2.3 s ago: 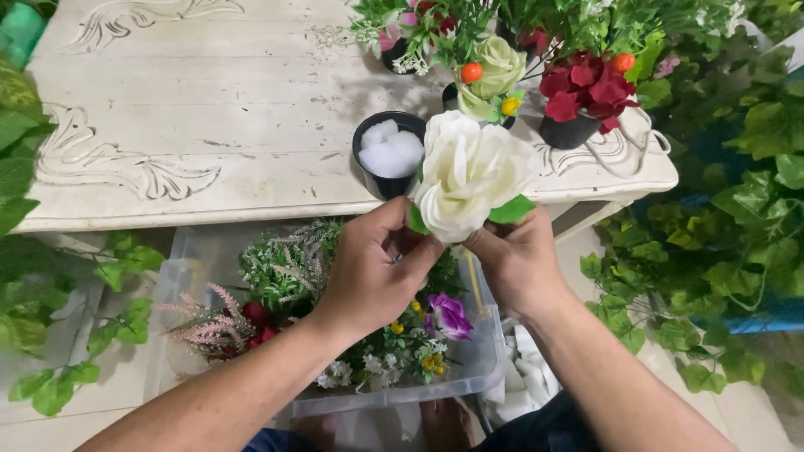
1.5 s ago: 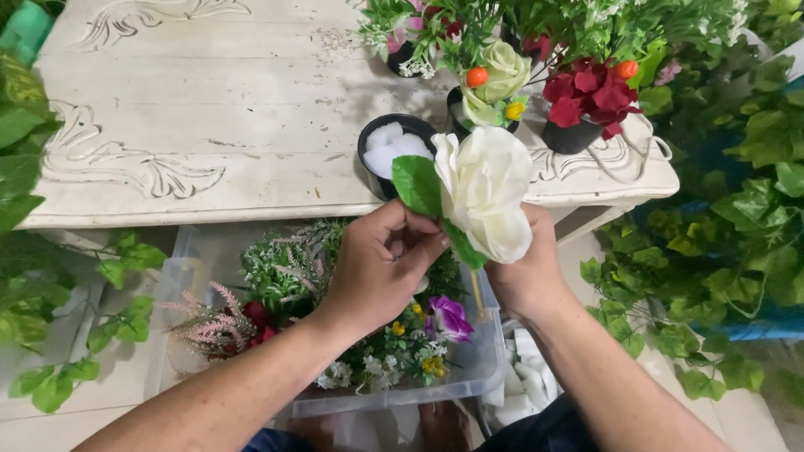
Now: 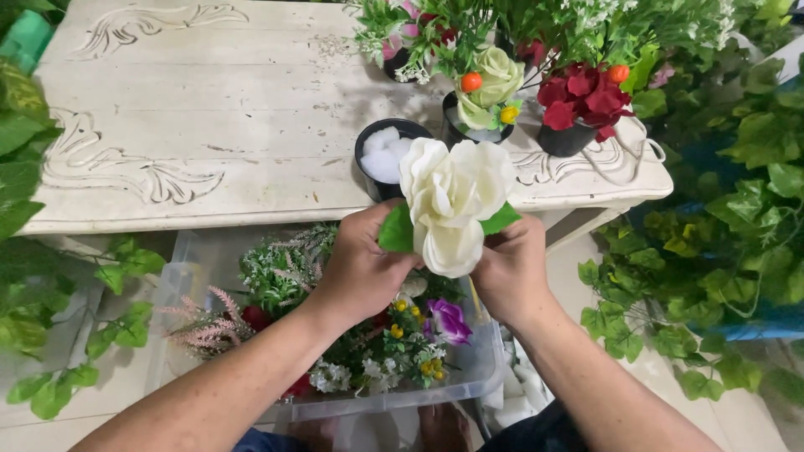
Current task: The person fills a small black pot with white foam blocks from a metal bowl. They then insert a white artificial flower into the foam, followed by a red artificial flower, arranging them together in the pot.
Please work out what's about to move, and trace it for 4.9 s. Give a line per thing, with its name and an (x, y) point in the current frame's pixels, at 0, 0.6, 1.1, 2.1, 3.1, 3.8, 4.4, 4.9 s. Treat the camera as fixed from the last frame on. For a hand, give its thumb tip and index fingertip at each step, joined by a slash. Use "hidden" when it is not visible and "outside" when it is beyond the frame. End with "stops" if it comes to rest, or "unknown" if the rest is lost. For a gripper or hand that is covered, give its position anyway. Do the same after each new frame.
white artificial rose with green leaves: (452, 201) (445, 186) (462, 188) (508, 157) (491, 189) (489, 186) (476, 172) (480, 164)
small black pot filled with white foam: (387, 156) (387, 156) (387, 156) (392, 161) (428, 237) (431, 239) stops
left hand: (435, 246)/(440, 239) (432, 235)/(432, 254) (440, 228)/(452, 220) (426, 204)/(347, 138) (461, 283)/(433, 199) (459, 288)/(433, 204) (461, 278)/(435, 212) (463, 281)/(434, 216)
right hand: (434, 231)/(438, 207) (428, 214)/(422, 210) (435, 231)/(431, 213) (472, 197)/(478, 203) (466, 223)/(469, 206) (460, 223)/(460, 205) (435, 226)/(438, 202) (435, 239)/(437, 225)

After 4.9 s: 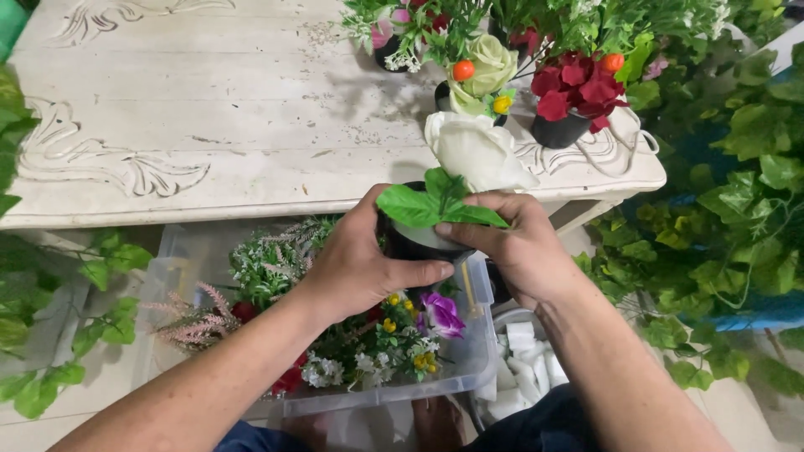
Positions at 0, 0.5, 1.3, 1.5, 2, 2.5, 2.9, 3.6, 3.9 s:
white artificial rose with green leaves: (472, 156) (460, 138) (471, 152) (473, 156) (465, 169) (456, 185) (445, 185) (442, 171) (440, 185)
small black pot filled with white foam: (425, 229) (429, 226) (438, 236) (436, 234) (425, 230) (413, 229) (406, 228) (412, 217) (406, 226)
left hand: (455, 276)/(426, 210) (456, 276)/(423, 199) (453, 283)/(426, 184) (449, 277)/(423, 186) (442, 270)/(421, 198) (444, 265)/(416, 197) (446, 261)/(412, 197) (438, 254)/(404, 188) (430, 261)/(403, 199)
right hand: (427, 234)/(429, 220) (438, 228)/(463, 171) (496, 192)/(488, 169) (498, 196)/(490, 175) (485, 212)/(481, 199) (480, 222)/(470, 215) (493, 218)/(460, 217) (456, 249)/(450, 198) (440, 219)/(458, 217)

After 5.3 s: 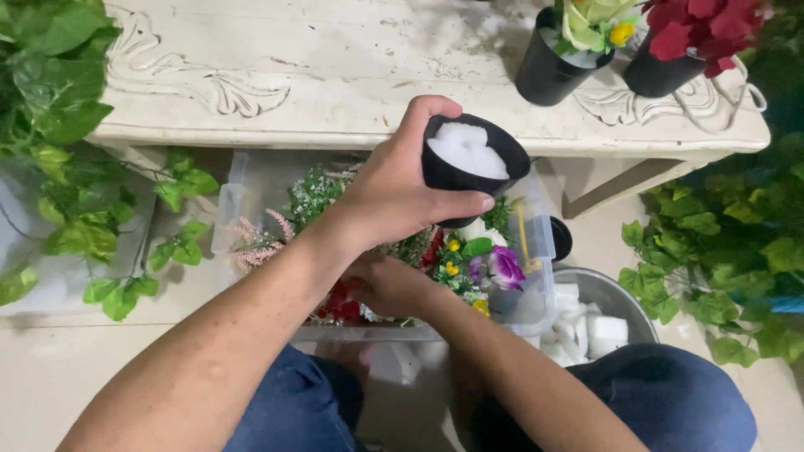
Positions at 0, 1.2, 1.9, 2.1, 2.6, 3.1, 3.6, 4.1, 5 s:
small black pot filled with white foam: (470, 163) (539, 171) (560, 201) (556, 208) (538, 204) (544, 202) (553, 194) (552, 189) (544, 187)
red artificial flower cluster: (342, 301) hidden (625, 78) (595, 107) (561, 124) (576, 118) (568, 116) stops
left hand: (484, 208)/(460, 120) (539, 247)/(527, 112) (567, 257)/(571, 125) (562, 256)/(564, 147) (550, 251)/(547, 175) (557, 249)/(553, 169) (560, 237)/(556, 176) (566, 228)/(562, 183) (564, 222)/(553, 166)
right hand: (352, 292)/(331, 287) (554, 215)/(549, 198) (630, 153)/(689, 45) (614, 158)/(637, 79) (568, 183)/(585, 158) (579, 178)/(601, 172) (589, 173)/(577, 152) (603, 179)/(581, 171) (592, 175)/(569, 189)

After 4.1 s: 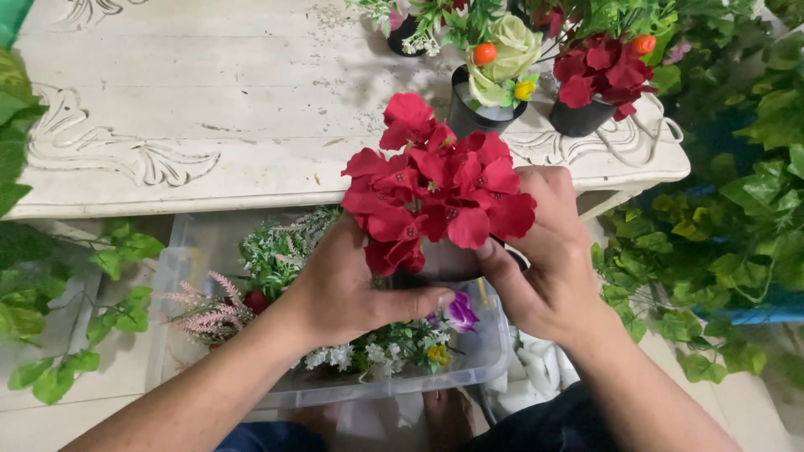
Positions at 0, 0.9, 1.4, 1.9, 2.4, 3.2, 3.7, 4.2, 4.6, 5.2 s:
small black pot filled with white foam: (440, 255) (434, 252) (444, 243) (455, 273) (453, 261) (449, 253) (458, 279) (453, 278) (460, 270) (474, 266)
red artificial flower cluster: (433, 188) (433, 188) (431, 185) (438, 210) (444, 201) (432, 194) (447, 216) (458, 204) (466, 191) (459, 195)
left hand: (450, 296)/(453, 245) (450, 289)/(446, 228) (452, 284)/(452, 207) (460, 311)/(453, 234) (464, 304)/(457, 206) (460, 294)/(461, 224) (470, 319)/(472, 232) (477, 327)/(455, 223) (481, 315)/(427, 178) (472, 317)/(423, 184)
right hand: (484, 244)/(474, 231) (464, 245)/(462, 250) (504, 226)/(532, 206) (482, 232)/(454, 198) (475, 219)/(483, 186) (472, 249)/(499, 163) (470, 254)/(459, 197) (428, 256)/(467, 200) (455, 246)/(477, 180) (506, 199)/(503, 146)

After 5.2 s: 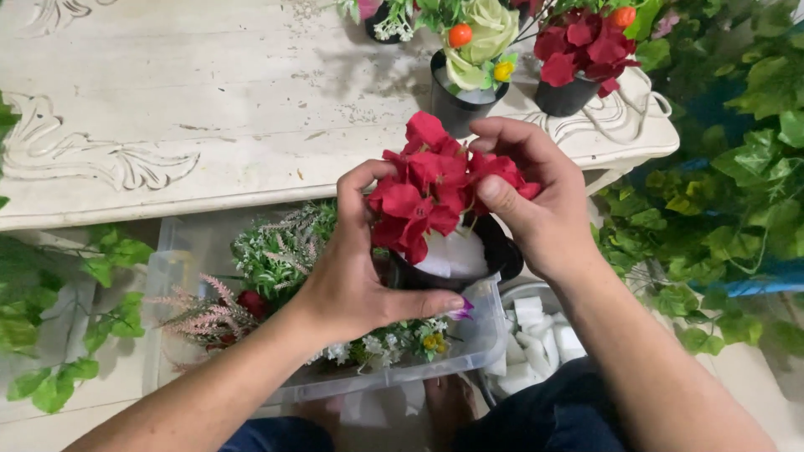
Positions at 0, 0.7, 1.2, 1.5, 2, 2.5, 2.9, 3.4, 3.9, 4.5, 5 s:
white artificial rose with green leaves: hidden hidden hidden (486, 173) (521, 162) (509, 184) (489, 178) (471, 198) (464, 209) (457, 210) (448, 209)
small black pot filled with white foam: (452, 254) (401, 221) (388, 216) (385, 205) (410, 233) (409, 236) (402, 239) (392, 249) (386, 250) stops
red artificial flower cluster: (437, 182) (382, 154) (364, 155) (348, 142) (372, 174) (371, 173) (364, 169) (364, 165) (368, 164) stops
left hand: (452, 306)/(398, 174) (407, 256)/(348, 166) (405, 261)/(403, 220) (398, 254)/(395, 203) (432, 278)/(433, 211) (433, 273)/(433, 202) (438, 271)/(432, 202) (436, 266)/(424, 230) (434, 262)/(416, 249) (434, 266)/(423, 234) (421, 262)/(415, 242)
right hand: (483, 184)/(480, 130) (423, 283)/(428, 289) (447, 250)/(434, 230) (483, 196)/(514, 166) (509, 217)/(576, 175) (495, 220)/(533, 203) (488, 221)/(519, 194) (462, 232)/(479, 214) (462, 232)/(468, 222) (464, 229)/(469, 225) (454, 228)/(458, 223)

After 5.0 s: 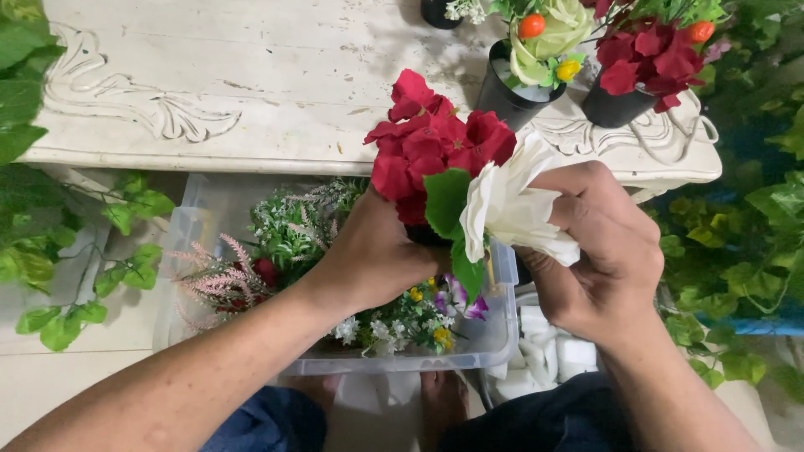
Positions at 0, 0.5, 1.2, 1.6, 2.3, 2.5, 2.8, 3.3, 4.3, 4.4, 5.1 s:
white artificial rose with green leaves: (510, 201) (510, 198) (487, 207) (472, 206) (462, 196) (456, 193) (468, 190) (461, 172) (395, 199) (392, 193) (386, 175)
small black pot filled with white foam: (426, 234) (426, 232) (421, 231) hidden hidden hidden hidden hidden hidden hidden (469, 231)
red artificial flower cluster: (432, 143) (430, 142) (426, 140) (426, 140) (426, 130) (422, 125) (412, 117) (389, 118) (444, 107) (450, 108) (485, 132)
left hand: (467, 252)/(465, 230) (471, 250)/(471, 231) (488, 251)/(478, 218) (482, 241)/(474, 213) (468, 218)/(448, 219) (461, 221)/(445, 210) (463, 241)/(466, 191) (446, 205)/(441, 211) (437, 243)/(438, 201) (438, 247)/(437, 202) (456, 245)/(461, 203)
right hand: (514, 221)/(517, 217) (518, 217)/(525, 214) (533, 231)/(512, 228) (518, 231)/(496, 232) (490, 251)/(461, 219) (473, 259)/(459, 221) (500, 250)/(486, 209) (451, 273)/(453, 228) (486, 248)/(483, 222) (492, 250)/(486, 214) (486, 242)/(466, 221)

